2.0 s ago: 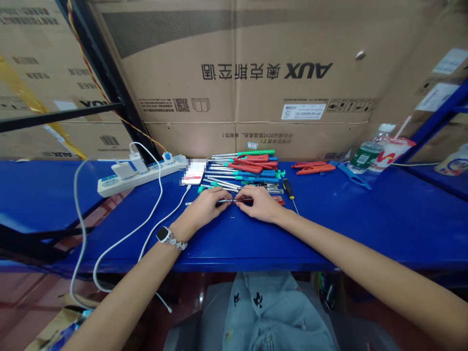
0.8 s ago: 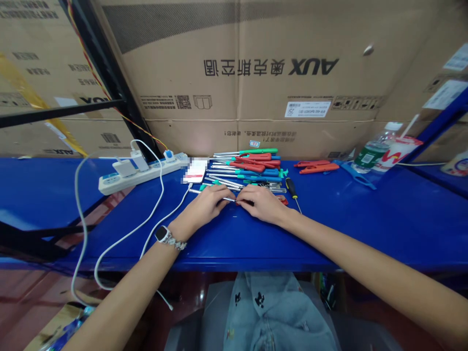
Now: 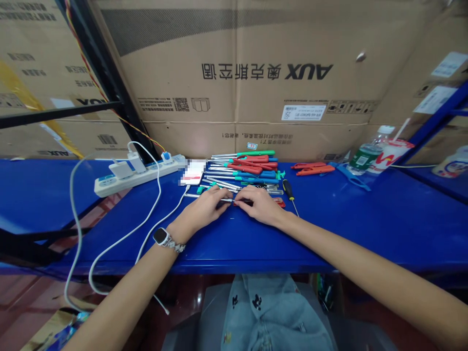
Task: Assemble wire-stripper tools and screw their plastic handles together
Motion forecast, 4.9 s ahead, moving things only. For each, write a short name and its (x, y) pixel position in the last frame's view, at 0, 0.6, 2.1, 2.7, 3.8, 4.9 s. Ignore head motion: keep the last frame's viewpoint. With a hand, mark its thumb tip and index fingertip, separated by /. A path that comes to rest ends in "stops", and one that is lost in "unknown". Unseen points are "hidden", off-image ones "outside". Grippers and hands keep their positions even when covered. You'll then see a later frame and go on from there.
left hand: (229, 203)/(234, 201) (231, 204)/(235, 203) (230, 203)/(234, 205) (229, 202)/(230, 206) (229, 204)/(232, 207) (241, 207)/(244, 206)
right hand: (237, 202)/(235, 205) (237, 203)/(236, 204) (234, 206)/(236, 210) (237, 208)/(235, 205) (242, 205)/(241, 208) (252, 200)/(243, 197)

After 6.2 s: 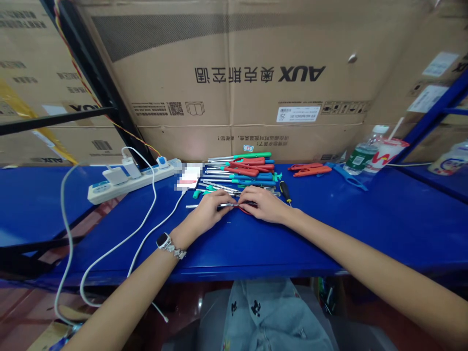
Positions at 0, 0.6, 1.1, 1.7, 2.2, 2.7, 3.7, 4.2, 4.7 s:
open red tool body with metal shaft: (237, 206) (236, 205) (236, 207) (239, 206) (246, 204) (251, 205) stops
left hand: (234, 205)/(238, 205) (233, 205)/(237, 202) (228, 208)/(236, 207) (234, 208)/(237, 209) (235, 207)/(238, 203) (255, 207)/(257, 205) (251, 207)/(249, 207) (249, 207)/(248, 207) (230, 191)/(235, 192)
right hand: (241, 205)/(238, 207) (238, 204)/(236, 208) (238, 205)/(233, 208) (243, 204)/(234, 203) (265, 199)/(255, 199) (257, 201)/(255, 203) (255, 209)/(250, 206) (254, 211)/(250, 205) (254, 205)/(249, 202)

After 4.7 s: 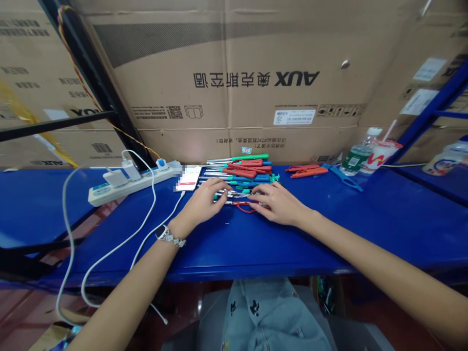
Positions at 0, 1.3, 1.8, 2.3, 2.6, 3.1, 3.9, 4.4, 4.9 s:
red plastic handle cover: (242, 173) (242, 173) (242, 173) (242, 173) (249, 171) (266, 193) (266, 182) stops
left hand: (228, 193)/(233, 194) (225, 193)/(227, 197) (247, 186)/(250, 189) (240, 175)/(243, 178) (237, 173)/(240, 170) (255, 200)/(258, 188) (233, 182)/(235, 179) (234, 184)/(237, 186) (238, 188)/(237, 191)
right hand: (251, 206)/(247, 203) (245, 197)/(245, 204) (266, 187)/(265, 194) (257, 173)/(254, 172) (258, 167)/(258, 168) (272, 192)/(269, 191) (268, 186)/(266, 180) (270, 186)/(269, 178) (254, 180)/(253, 180)

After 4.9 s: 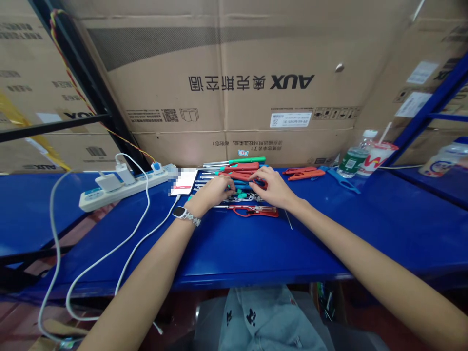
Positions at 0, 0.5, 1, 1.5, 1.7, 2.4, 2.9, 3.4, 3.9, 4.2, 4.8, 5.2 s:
small green plastic trigger: (241, 194) (243, 195) (245, 198) (245, 201) (244, 205) (243, 208) (246, 210) (245, 210) (247, 210) hidden hidden hidden
left hand: (234, 191)/(233, 194) (244, 193)/(242, 195) (241, 196)/(245, 197) (241, 199)/(246, 199) (240, 201)/(246, 203) (236, 204)/(243, 206) (240, 207)/(245, 209) (242, 209)/(245, 211) (240, 215)/(240, 218) stops
right hand: (251, 183)/(249, 183) (248, 197)/(245, 196) (247, 199)/(245, 199) (251, 205)/(245, 204) (256, 204)/(250, 201) (253, 208)/(249, 197) (253, 208)/(248, 197) (247, 210)/(248, 205) (245, 212)/(247, 211) (246, 207)/(249, 210) (247, 208)/(246, 212) (245, 213)/(242, 211)

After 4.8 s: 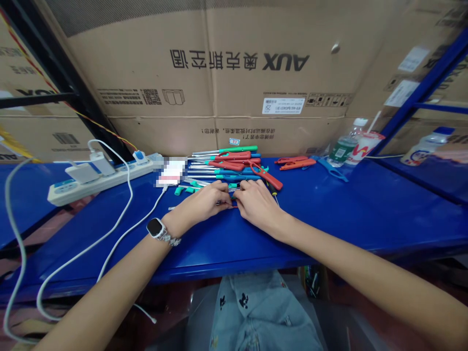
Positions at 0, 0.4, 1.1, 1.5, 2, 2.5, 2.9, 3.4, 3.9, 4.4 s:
red plastic handle cover: (268, 177) (268, 177) (268, 177) (268, 177) (268, 177) (264, 170) (254, 179) (242, 198) (239, 199) (239, 200)
left hand: (231, 205)/(230, 209) (230, 205)/(229, 209) (228, 206)/(228, 209) (228, 207)/(228, 210) (240, 208)/(235, 200) (248, 178)/(247, 177) (232, 167)/(235, 167) (214, 187)/(224, 190) (214, 196)/(221, 194) (215, 202)/(216, 202)
right hand: (238, 198)/(237, 202) (236, 203)/(233, 202) (237, 201)/(233, 201) (239, 206)/(232, 200) (244, 197)/(233, 192) (260, 178)/(259, 170) (253, 186)/(245, 174) (247, 205)/(238, 197) stops

